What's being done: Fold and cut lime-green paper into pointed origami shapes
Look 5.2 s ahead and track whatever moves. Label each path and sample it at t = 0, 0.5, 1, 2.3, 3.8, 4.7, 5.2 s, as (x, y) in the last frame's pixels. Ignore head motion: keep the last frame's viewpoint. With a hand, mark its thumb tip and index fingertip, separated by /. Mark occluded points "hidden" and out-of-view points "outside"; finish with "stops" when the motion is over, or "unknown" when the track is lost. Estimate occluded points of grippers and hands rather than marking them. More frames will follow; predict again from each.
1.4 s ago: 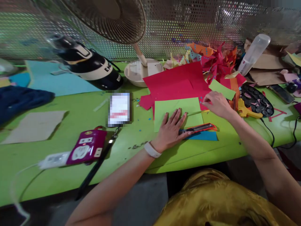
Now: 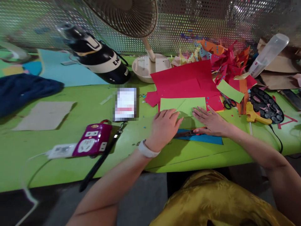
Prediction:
left hand: (184, 120)/(180, 116) (181, 115)/(177, 117) (187, 117)/(184, 106) (186, 133)/(166, 117) (195, 139)/(187, 115) (195, 136)/(188, 115) (183, 120)/(187, 118)
right hand: (195, 132)/(191, 114) (194, 132)/(191, 113) (194, 132)/(191, 113) (194, 132)/(191, 114) (194, 129)/(202, 112) (197, 116)/(194, 116) (199, 115)/(197, 116)

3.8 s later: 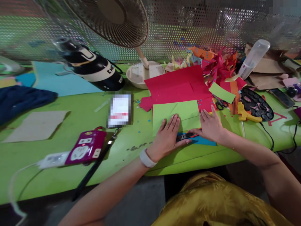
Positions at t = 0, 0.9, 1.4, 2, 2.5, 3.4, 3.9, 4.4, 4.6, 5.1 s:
left hand: (190, 141)/(181, 118) (189, 138)/(182, 118) (177, 123)/(181, 120) (177, 122)/(178, 122) (178, 118)/(177, 119) (175, 118)/(173, 121) (179, 122)/(182, 116) (192, 134)/(187, 114) stops
right hand: (188, 131)/(196, 114) (191, 118)/(188, 118) (193, 117)/(191, 119) (194, 117)/(192, 118) (195, 115)/(192, 116) (191, 116)/(193, 117) (191, 114)/(196, 116) (192, 113)/(196, 116) (191, 113)/(197, 115) (199, 108)/(206, 112)

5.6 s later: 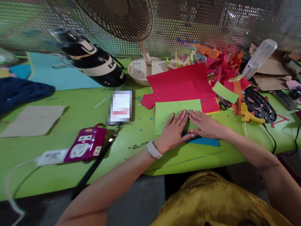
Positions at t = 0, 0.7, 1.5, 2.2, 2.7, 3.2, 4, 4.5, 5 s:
folded lime-green paper: (183, 111) (183, 112) (180, 114) (185, 110) (181, 113) (181, 113) (181, 114) (181, 113) (176, 100)
left hand: (194, 135)/(189, 114) (195, 137)/(189, 114) (174, 139)/(169, 117) (203, 118)/(189, 123) (187, 122)/(174, 127) (166, 126)/(152, 131) (166, 124)/(152, 131) (165, 125)/(152, 130) (177, 97)/(178, 102)

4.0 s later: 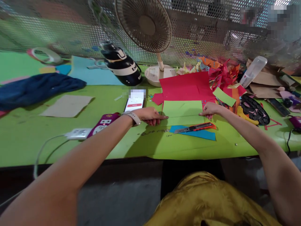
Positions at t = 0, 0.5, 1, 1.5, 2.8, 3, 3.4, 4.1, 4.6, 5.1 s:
folded lime-green paper: (184, 111) (183, 110) (180, 98) (186, 110) (191, 107) (192, 108) stops
left hand: (170, 119)/(157, 124) (169, 120)/(158, 123) (182, 95)/(182, 100) (189, 105)/(186, 109) (188, 103)/(195, 106) (188, 104)/(196, 105) (194, 108)/(196, 109) stops
right hand: (197, 117)/(206, 117) (197, 114)/(200, 112) (192, 107)/(196, 110) (195, 118)/(184, 118) (192, 112)/(192, 112) stops

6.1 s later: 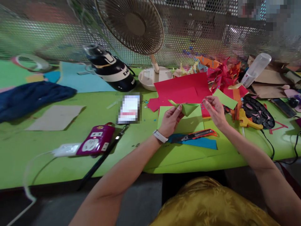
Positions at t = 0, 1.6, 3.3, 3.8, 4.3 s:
left hand: (182, 107)/(184, 107) (184, 108)/(183, 111) (185, 108)/(183, 112) (186, 109)/(185, 111) (188, 115)/(187, 106)
right hand: (202, 102)/(204, 100) (206, 101)/(200, 109) (206, 102)/(202, 117) (206, 101)/(196, 113) (198, 106)/(192, 116)

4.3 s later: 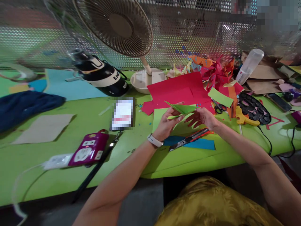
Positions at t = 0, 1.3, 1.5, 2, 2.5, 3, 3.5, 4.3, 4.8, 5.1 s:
folded lime-green paper: (182, 110) (186, 101) (182, 98) (184, 100) (180, 101) (181, 101) (179, 101) (169, 99) stops
black-handled scissors: (219, 108) (219, 108) (219, 108) (218, 106) (228, 111) (197, 101) (193, 101) (189, 123) (187, 121) (188, 121)
left hand: (184, 117)/(183, 107) (173, 106)/(172, 109) (170, 104)/(168, 108) (171, 104)/(169, 108) (169, 101)/(167, 108) (171, 103)/(168, 110) (182, 109)/(178, 114) (172, 103)/(168, 111) (173, 103)/(169, 112) (174, 104)/(171, 111)
right hand: (193, 107)/(188, 117) (199, 98)/(199, 99) (224, 80)/(221, 81) (220, 110)/(222, 106) (230, 115)/(233, 114) (189, 105)/(199, 99) (187, 106)/(195, 103) (183, 128)/(192, 127) (183, 127)/(192, 128) (183, 126)/(193, 127)

